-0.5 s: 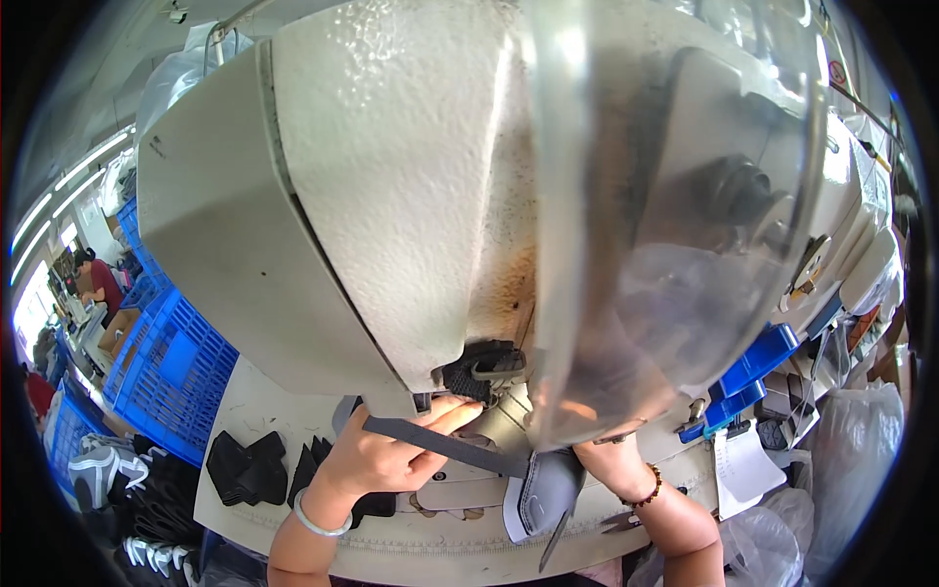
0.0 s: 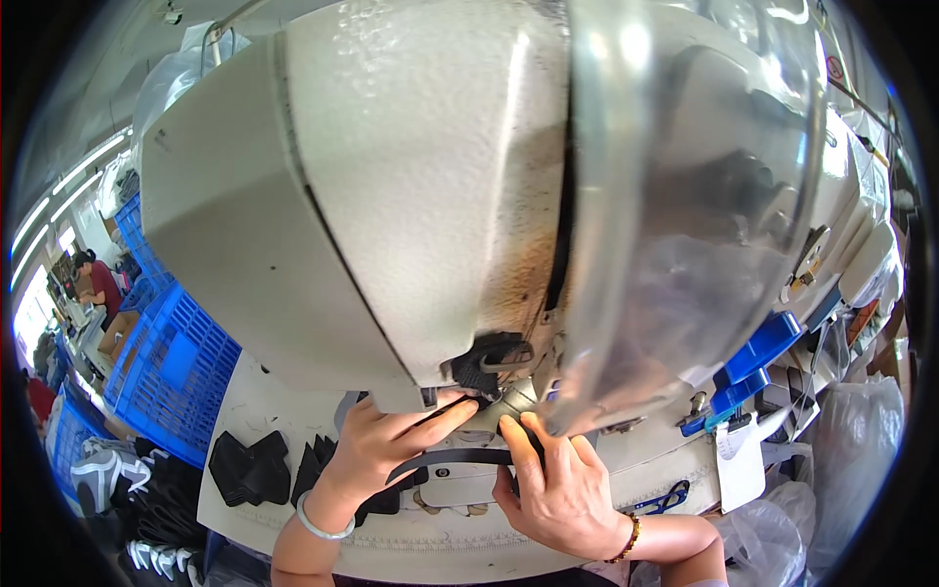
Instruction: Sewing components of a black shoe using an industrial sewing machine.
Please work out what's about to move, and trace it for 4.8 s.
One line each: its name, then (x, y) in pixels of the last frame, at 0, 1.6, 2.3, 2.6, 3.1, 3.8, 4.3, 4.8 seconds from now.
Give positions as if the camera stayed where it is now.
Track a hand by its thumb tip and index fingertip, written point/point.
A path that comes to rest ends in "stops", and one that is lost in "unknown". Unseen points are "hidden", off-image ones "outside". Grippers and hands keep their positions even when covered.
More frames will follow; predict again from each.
black shoe upper with strap: (491, 458) (468, 456) (467, 453) (460, 428) (465, 438) (470, 449) (478, 444) (478, 439)
left hand: (443, 431)/(469, 406) (437, 467)/(485, 427) (456, 466)/(482, 423) (450, 430)/(466, 399) (448, 450)/(472, 409) (461, 486)/(486, 429) (461, 481)/(491, 428) (468, 459)/(486, 412)
right hand: (510, 475)/(505, 424) (560, 426)/(526, 420) (535, 420)/(516, 400) (535, 420)/(514, 400) (535, 417)/(513, 399) (551, 428)/(514, 414) (555, 419)/(514, 402) (528, 439)/(508, 432)

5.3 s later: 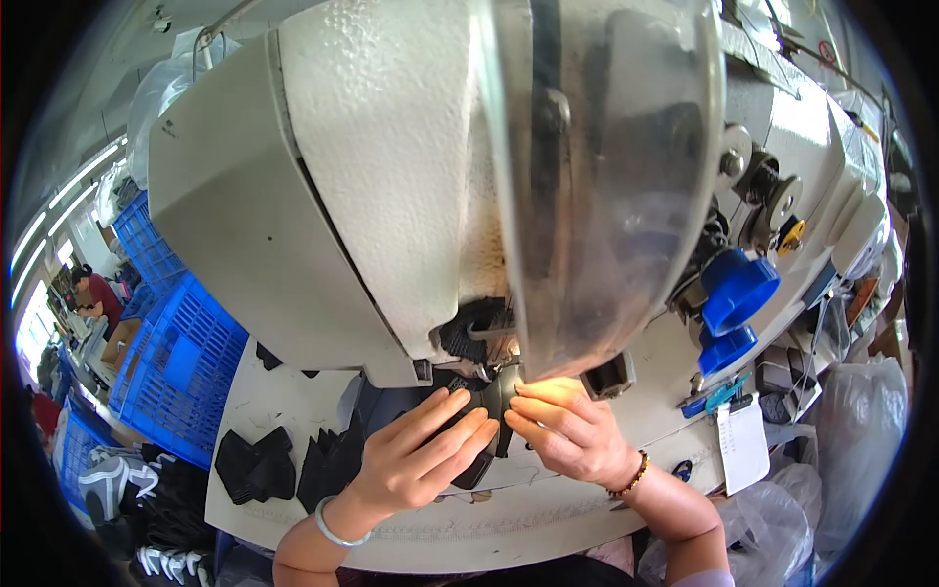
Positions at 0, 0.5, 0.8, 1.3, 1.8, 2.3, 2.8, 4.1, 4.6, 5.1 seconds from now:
black shoe upper with strap: (481, 411) (478, 407) (474, 403) (474, 401) (471, 394) (477, 395) (463, 397) (403, 385) (320, 401) (373, 387)
left hand: (476, 436)/(492, 423) (477, 420)/(487, 406) (471, 424)/(488, 414) (479, 419)/(490, 408) (476, 420)/(489, 410) (477, 415)/(487, 399) (483, 416)/(495, 396) (393, 330)/(392, 318) (309, 344)/(313, 334) (361, 419)/(333, 408)
right hand: (526, 436)/(507, 415) (524, 419)/(508, 406) (523, 414)/(509, 403) (524, 419)/(503, 405) (522, 419)/(505, 399) (528, 419)/(509, 389) (550, 349)/(547, 323) (566, 338)/(565, 334) (562, 363)/(567, 346) (589, 314)/(582, 299)

